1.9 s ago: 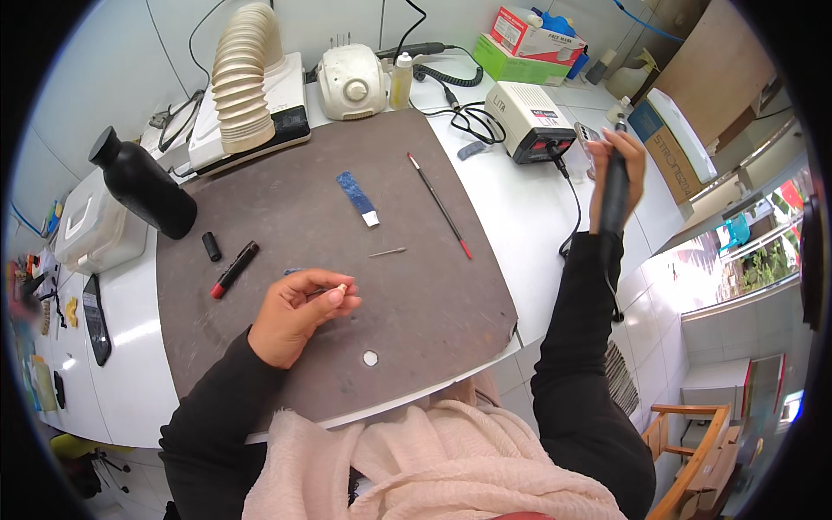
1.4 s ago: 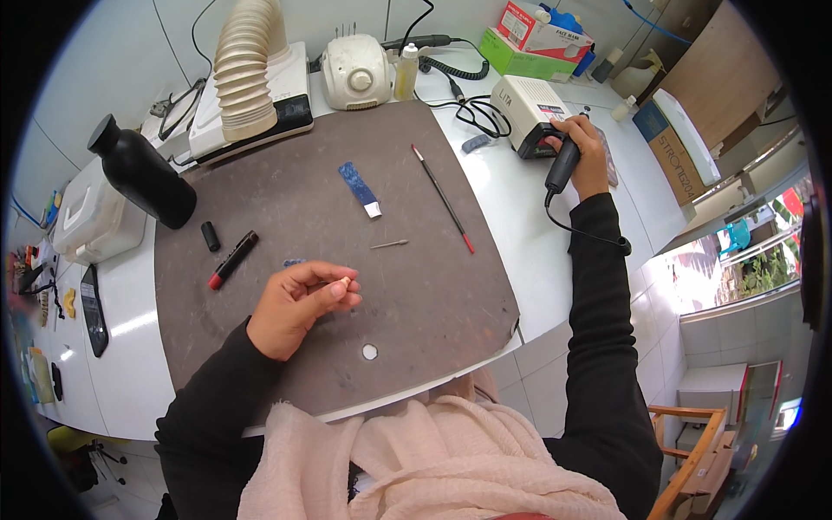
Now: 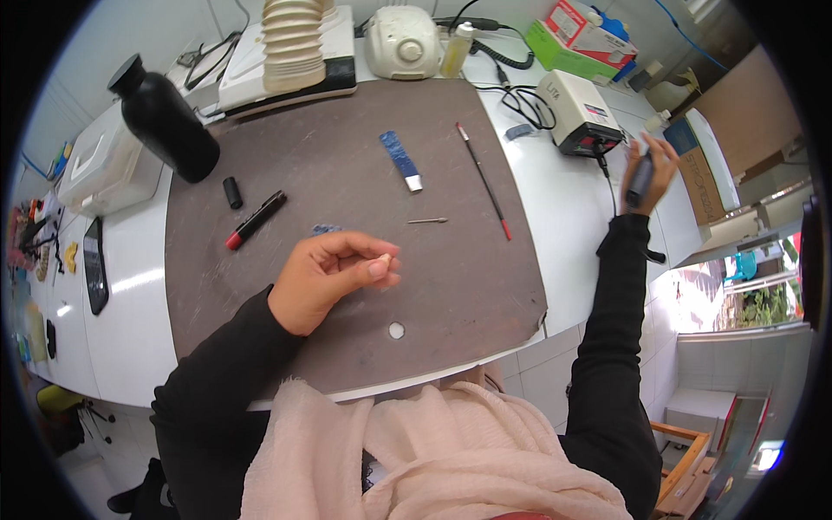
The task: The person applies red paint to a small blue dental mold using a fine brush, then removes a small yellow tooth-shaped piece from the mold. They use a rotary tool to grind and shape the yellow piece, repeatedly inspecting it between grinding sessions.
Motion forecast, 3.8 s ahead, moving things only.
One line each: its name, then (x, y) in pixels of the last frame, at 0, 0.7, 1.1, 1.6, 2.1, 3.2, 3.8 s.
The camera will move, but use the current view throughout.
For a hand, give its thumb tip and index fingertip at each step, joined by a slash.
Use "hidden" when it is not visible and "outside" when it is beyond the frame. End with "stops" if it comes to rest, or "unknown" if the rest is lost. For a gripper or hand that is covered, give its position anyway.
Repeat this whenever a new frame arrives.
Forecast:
black rotary tool with grinding disc: (641, 178) (516, 228) (465, 244) (455, 244) stops
small yellow tooth-shaped piece: (387, 257) (398, 267) (404, 285) stops
left hand: (380, 267)/(391, 254) (384, 272)/(400, 260) (390, 291)/(402, 274) (389, 298)/(403, 279) (392, 296)/(403, 280) stops
right hand: (634, 139)/(644, 136) (524, 249)/(497, 216) (464, 279)/(447, 243) (457, 271)/(443, 244) (457, 268)/(444, 244) (457, 267)/(444, 244) (457, 259)/(447, 239)

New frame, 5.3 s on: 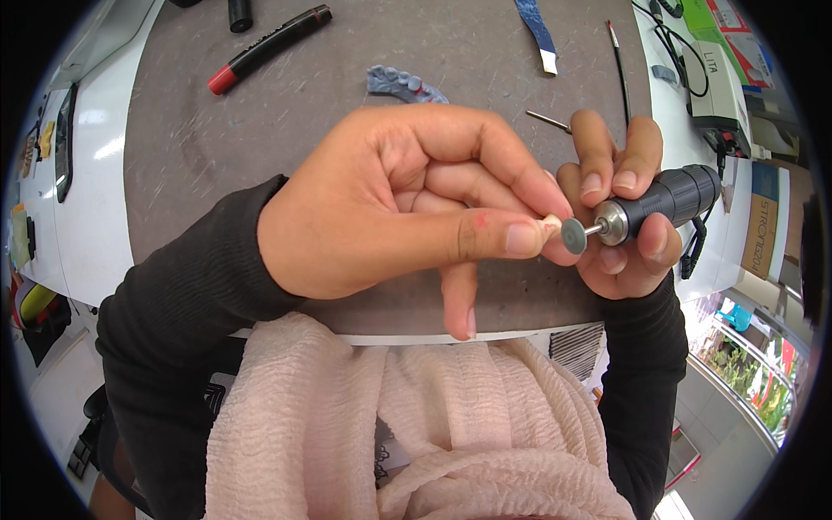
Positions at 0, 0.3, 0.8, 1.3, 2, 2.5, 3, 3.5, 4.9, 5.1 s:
left hand: (523, 230)/(537, 209) (524, 227)/(537, 207) (520, 224)/(535, 204) (528, 225)/(538, 205) (518, 239)/(538, 203) (517, 240)/(544, 207) (511, 244)/(538, 211) (506, 245)/(533, 214) unknown
right hand: (669, 244)/(630, 183) (666, 247)/(628, 185) (661, 240)/(624, 182) (662, 238)/(629, 179) (656, 236)/(622, 181) (657, 248)/(623, 185) (654, 244)/(621, 183) (651, 233)/(618, 179) stops

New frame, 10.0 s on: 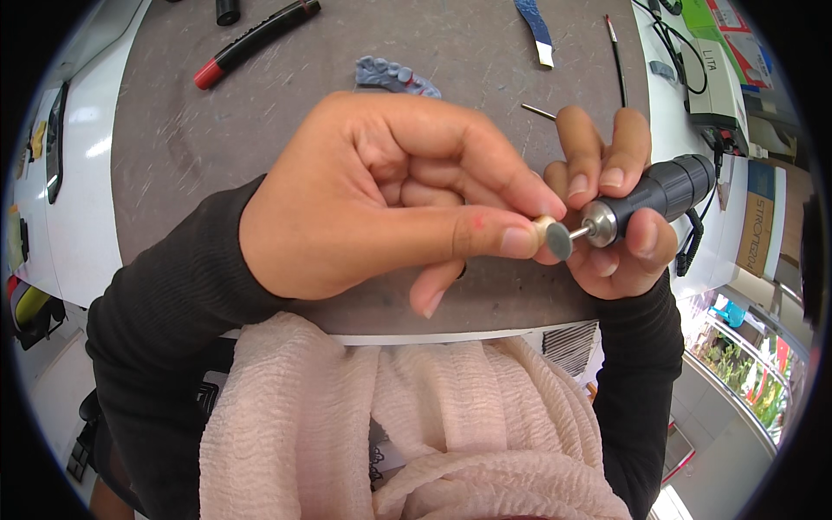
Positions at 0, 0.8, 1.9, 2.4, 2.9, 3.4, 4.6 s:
black rotary tool with grinding disc: (647, 199) (649, 198) (649, 201) (655, 197) (653, 193) (668, 180) (678, 170)
small yellow tooth-shaped piece: (541, 229) (542, 228) (547, 223) (549, 223) (549, 221) (543, 208) hidden
left hand: (507, 232)/(534, 206) (507, 227)/(532, 205) (509, 231)/(536, 204) (510, 227)/(535, 208) (509, 227)/(531, 207) (516, 217)/(533, 188) (473, 189)/(518, 164)
right hand: (654, 233)/(619, 176) (655, 226)/(618, 174) (655, 247)/(620, 182) (659, 228)/(624, 173) (657, 221)/(621, 173) (687, 192)/(651, 160) (692, 164)/(660, 141)

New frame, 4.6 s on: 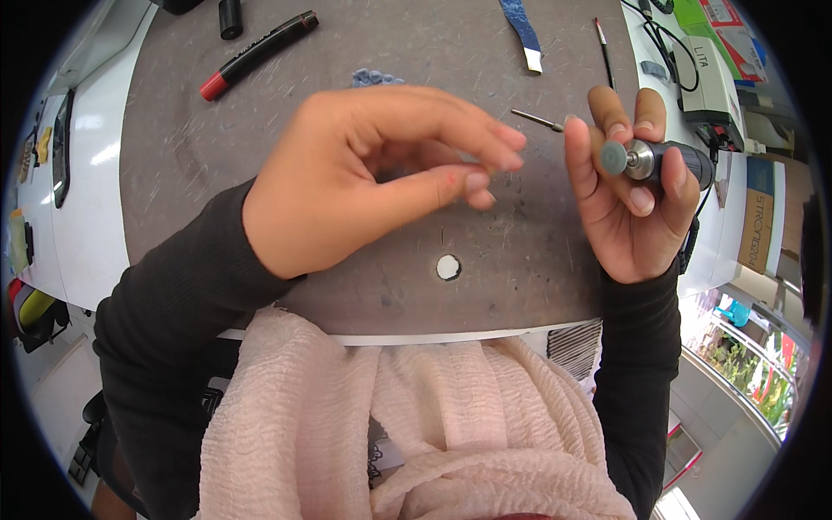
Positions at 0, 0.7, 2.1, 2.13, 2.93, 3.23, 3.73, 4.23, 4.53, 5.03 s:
black rotary tool with grinding disc: (660, 164) (669, 161) (680, 157) (681, 157) (678, 153) (675, 152) (684, 175) (665, 199) (648, 189) (639, 189)
small yellow tooth-shaped piece: hidden (446, 115) (446, 115) (446, 115) (446, 115) (438, 110) (504, 179) (524, 216) (532, 227) (533, 228)
small blue dental mold: (381, 79) (405, 96) (389, 47) stops
left hand: (462, 191)/(503, 166) (400, 162)/(408, 38) (384, 203)/(329, 159) (389, 198)/(337, 153) (431, 128)/(448, 96) (426, 124)/(424, 98) (480, 194)/(491, 163) (504, 222)/(521, 194) (507, 229)/(530, 205) (501, 235)/(530, 205)
right hand: (673, 157)/(643, 137) (677, 149)/(650, 135) (677, 136)/(653, 125) (675, 134)/(652, 124) (654, 121)/(643, 122) (651, 123)/(632, 118) (674, 169)/(650, 134) (656, 247)/(631, 174) (636, 224)/(619, 169) (636, 237)/(609, 178)

